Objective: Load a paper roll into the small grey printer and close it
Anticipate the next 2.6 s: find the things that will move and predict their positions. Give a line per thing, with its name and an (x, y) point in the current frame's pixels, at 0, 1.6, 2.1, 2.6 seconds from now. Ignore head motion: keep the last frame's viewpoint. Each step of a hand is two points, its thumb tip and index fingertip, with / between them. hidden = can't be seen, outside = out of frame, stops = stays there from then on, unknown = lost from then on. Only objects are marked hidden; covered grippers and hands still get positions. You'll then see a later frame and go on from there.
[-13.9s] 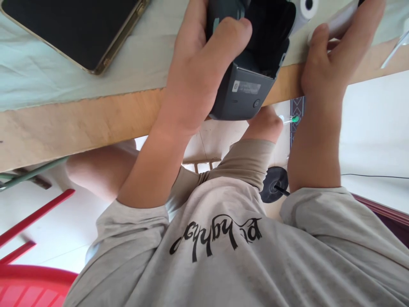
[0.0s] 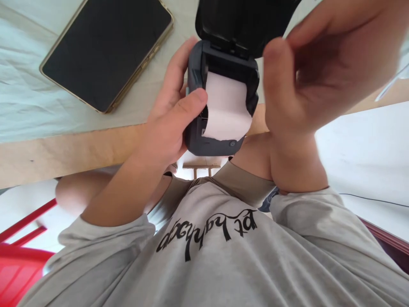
small grey printer: (222, 98) (214, 92) (219, 91) (226, 89)
thick white paper roll: (226, 101) (256, 60) (256, 60) hidden
thin white paper roll: (309, 72) (309, 72) (318, 69) (285, 59)
left hand: (203, 87)/(208, 41) (191, 75)/(199, 38) (197, 70)/(207, 37) (216, 76)/(213, 30)

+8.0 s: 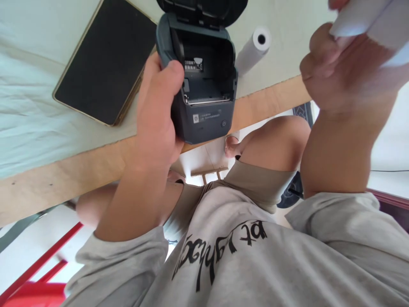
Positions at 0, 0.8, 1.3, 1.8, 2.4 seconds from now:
thick white paper roll: (253, 49) (253, 49) (251, 44) (250, 38) hidden
thin white paper roll: (364, 19) (299, 33) (311, 30) (311, 30) hidden
left hand: (177, 57)/(188, 60) (171, 57)/(191, 56) (166, 56)/(188, 50) (171, 70)/(185, 52) (167, 66)/(186, 50)

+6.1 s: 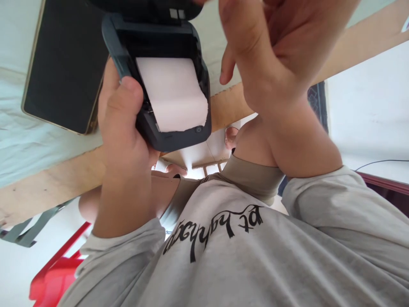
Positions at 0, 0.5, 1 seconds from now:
small grey printer: (163, 84) (179, 91) (153, 81)
thick white paper roll: (170, 85) (184, 97) (276, 1)
left hand: (123, 81)/(146, 51) (153, 82)/(174, 57) (90, 62)/(136, 54)

